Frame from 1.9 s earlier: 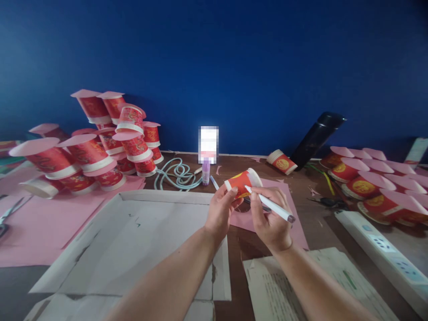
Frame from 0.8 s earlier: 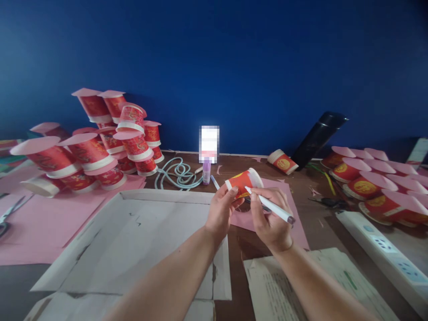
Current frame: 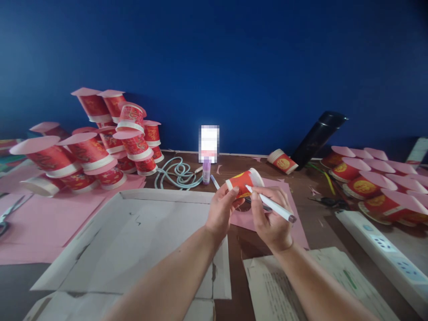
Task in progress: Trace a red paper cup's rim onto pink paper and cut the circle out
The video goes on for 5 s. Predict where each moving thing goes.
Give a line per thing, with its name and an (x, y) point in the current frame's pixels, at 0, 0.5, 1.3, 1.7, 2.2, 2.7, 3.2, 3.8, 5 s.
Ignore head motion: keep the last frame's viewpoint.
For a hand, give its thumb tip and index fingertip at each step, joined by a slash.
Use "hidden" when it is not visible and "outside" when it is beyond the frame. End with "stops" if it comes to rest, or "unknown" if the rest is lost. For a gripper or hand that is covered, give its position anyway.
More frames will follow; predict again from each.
white marker pen: (272, 204) (278, 206) (274, 205) (273, 205) (273, 205) (273, 205) (274, 204) (273, 205) (279, 196)
right hand: (254, 195)/(252, 190) (259, 195)/(258, 190) (255, 197)/(254, 191) (254, 197)/(253, 191) (255, 197)/(252, 191) (255, 197)/(253, 192) (255, 196)/(253, 192) (255, 197)/(252, 193) (265, 183)/(265, 178)

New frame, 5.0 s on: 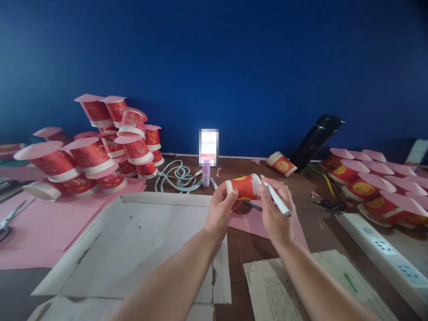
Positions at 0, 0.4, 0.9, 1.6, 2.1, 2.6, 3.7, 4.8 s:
white marker pen: (277, 199) (279, 200) (276, 197) (266, 209) stops
left hand: (237, 188)/(237, 183) (245, 191)/(242, 180) (234, 187)/(234, 183) (234, 188)/(233, 183) (236, 188)/(235, 182) stops
right hand: (263, 185)/(263, 181) (266, 185)/(266, 182) (266, 189)/(269, 179) (252, 202)/(249, 193) stops

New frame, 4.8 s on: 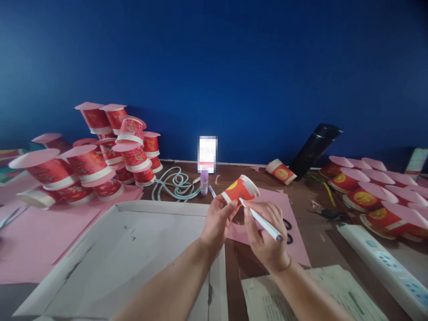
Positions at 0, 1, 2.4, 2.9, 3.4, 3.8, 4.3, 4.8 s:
white marker pen: (262, 220) (263, 220) (275, 219) (279, 210) (272, 217) (287, 212) (271, 221) (268, 221)
left hand: (236, 200)/(232, 193) (235, 199)/(232, 194) (230, 196)/(231, 189) (238, 200)/(236, 191) (235, 196)/(237, 188) stops
right hand: (247, 212)/(245, 205) (248, 212)/(245, 205) (258, 209)/(257, 200) (267, 198)/(271, 190) (259, 204)/(262, 198) (277, 202)/(280, 185) (256, 211)/(253, 204) (254, 210)/(250, 205)

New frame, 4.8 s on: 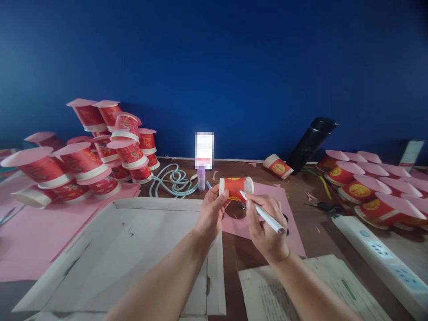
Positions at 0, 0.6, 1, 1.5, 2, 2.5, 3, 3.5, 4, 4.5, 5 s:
left hand: (228, 190)/(229, 185) (228, 190)/(227, 183) (228, 189)/(226, 183) (227, 190)/(226, 185) (228, 190)/(227, 185) (227, 190)/(227, 184) (224, 189)/(222, 177) stops

